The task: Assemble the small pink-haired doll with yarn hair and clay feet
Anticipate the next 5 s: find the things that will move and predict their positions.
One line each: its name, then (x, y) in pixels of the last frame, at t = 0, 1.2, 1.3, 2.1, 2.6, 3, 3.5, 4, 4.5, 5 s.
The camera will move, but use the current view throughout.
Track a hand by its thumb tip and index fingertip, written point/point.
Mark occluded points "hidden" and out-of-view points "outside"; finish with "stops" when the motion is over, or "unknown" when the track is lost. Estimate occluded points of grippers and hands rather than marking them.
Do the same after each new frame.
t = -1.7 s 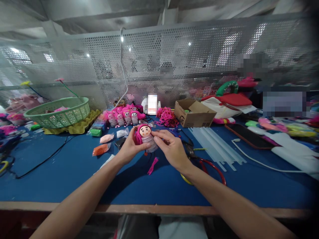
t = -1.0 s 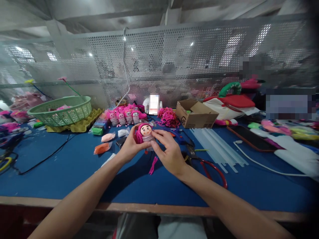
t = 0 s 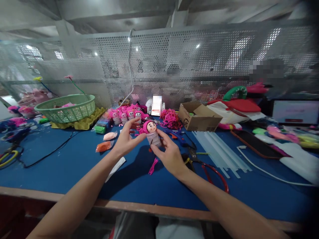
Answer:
small pink-haired doll: (153, 134) (150, 136) (150, 136) (149, 136) (149, 137) (150, 136) (149, 136) (150, 136) (150, 136) (158, 131)
left hand: (146, 135)/(141, 120) (148, 136)/(143, 125) (148, 136)/(144, 125) (147, 137)/(143, 125) (147, 137)/(144, 127) (148, 137)/(145, 125) (148, 136)/(144, 125) (151, 140)/(148, 128) (149, 136)/(146, 126) (143, 136)/(144, 135)
right hand: (153, 145)/(155, 130) (153, 147)/(151, 131) (153, 147)/(151, 131) (153, 147)/(152, 131) (152, 148)/(150, 132) (152, 147)/(153, 131) (152, 147)/(151, 131) (152, 147)/(152, 131) (152, 147)/(152, 131) (158, 140)/(163, 125)

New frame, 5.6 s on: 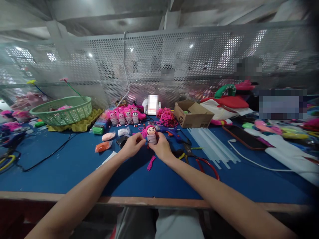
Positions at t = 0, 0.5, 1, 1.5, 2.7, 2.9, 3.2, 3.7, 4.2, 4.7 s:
small pink-haired doll: (152, 136) (149, 139) (150, 138) (150, 139) (141, 129) (141, 128) (140, 128) (141, 128) (141, 130) (144, 132)
scissors with red and yellow handles: (192, 157) (192, 157) (192, 157) (192, 157) (191, 158) (195, 160) (201, 163) (194, 159) (185, 153) (183, 151)
left hand: (147, 141)/(144, 143) (141, 143)/(138, 145) (139, 142)/(142, 142) (148, 146)/(146, 144) (142, 131)/(139, 131) (141, 130)/(139, 130) (141, 130)/(139, 130) (138, 128)/(142, 131) (138, 128)/(143, 132) (141, 131)/(143, 133)
right hand: (150, 143)/(153, 135) (147, 147)/(152, 138) (148, 145)/(153, 140) (148, 146)/(152, 140) (192, 162)/(195, 157) (199, 166)/(200, 161) (205, 169)/(204, 162) unknown

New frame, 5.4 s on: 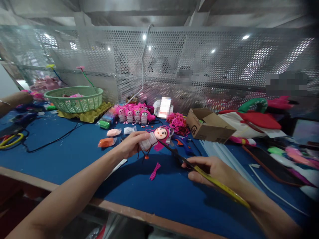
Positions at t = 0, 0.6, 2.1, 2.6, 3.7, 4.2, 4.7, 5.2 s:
small pink-haired doll: (155, 137) (154, 137) (148, 130) (148, 130) (153, 131) (159, 139) stops
scissors with red and yellow handles: (196, 169) (196, 170) (170, 164) (171, 164) (174, 170) stops
left hand: (151, 135)/(152, 137) (150, 133)/(152, 135) (152, 136)/(148, 132) (151, 134)/(148, 131) (154, 137)/(152, 132) (160, 145)/(159, 139) stops
right hand: (186, 177)/(181, 167) (188, 179)/(183, 165) (164, 156)/(157, 163) (164, 157)/(158, 164) (172, 154)/(172, 151) (169, 136)/(170, 135) stops

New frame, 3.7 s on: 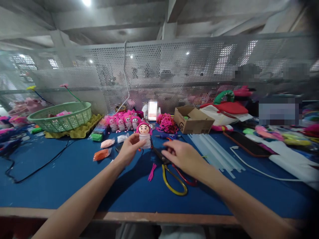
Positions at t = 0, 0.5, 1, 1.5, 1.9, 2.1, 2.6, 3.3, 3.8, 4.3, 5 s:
small pink-haired doll: (144, 135) (150, 141) (151, 142) (151, 142) (151, 143) (152, 143) stops
left hand: (146, 141)/(144, 136) (152, 147)/(151, 142) (153, 148)/(151, 143) (154, 148)/(152, 143) (154, 149)/(151, 143) (154, 149)/(151, 143) (154, 149)/(151, 143) (154, 149)/(152, 143) (153, 149)/(152, 143) (154, 150)/(152, 143) (155, 152)/(151, 145)
right hand: (165, 153)/(164, 150) (158, 137)/(159, 136) (158, 137)/(159, 139) (157, 138)/(159, 139) (157, 140)/(158, 138) (157, 139)/(159, 139) (157, 140)/(159, 141) (157, 139)/(158, 141) (157, 139)/(159, 140) (158, 139)/(159, 140) (162, 137)/(162, 133)

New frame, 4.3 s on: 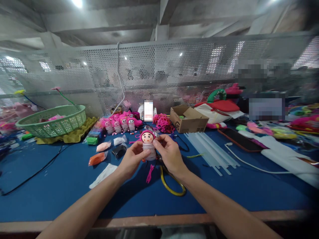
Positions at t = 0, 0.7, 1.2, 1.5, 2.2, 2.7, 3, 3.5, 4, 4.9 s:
left hand: (150, 151)/(148, 145) (152, 153)/(148, 146) (153, 156)/(148, 147) (154, 157)/(149, 148) (148, 146)/(143, 143) (141, 136)/(140, 138) (144, 132)/(142, 137) (147, 139)/(144, 140) stops
right hand: (154, 141)/(155, 141) (158, 138)/(158, 134) (159, 138)/(158, 135) (159, 137)/(159, 136) (151, 144)/(149, 142) (152, 144)/(150, 142) (154, 143)/(151, 142) (152, 145)/(150, 142) stops

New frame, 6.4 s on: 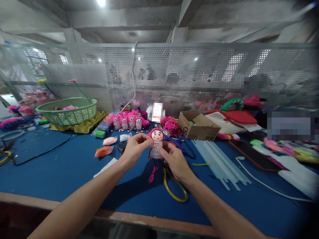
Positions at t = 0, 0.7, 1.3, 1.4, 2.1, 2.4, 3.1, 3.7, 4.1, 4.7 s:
small pink-haired doll: (157, 143) (157, 142) (157, 144) (156, 144) (157, 144) (157, 144) (157, 144) (157, 144) (156, 143) (153, 133)
right hand: (158, 148)/(156, 143) (158, 147)/(157, 143) (158, 146)/(155, 144) (158, 147)/(155, 145) (158, 148)/(156, 144) (158, 148)/(156, 144) (158, 148)/(156, 144) (158, 149)/(156, 143) (157, 148)/(156, 143) (153, 137)/(153, 133)

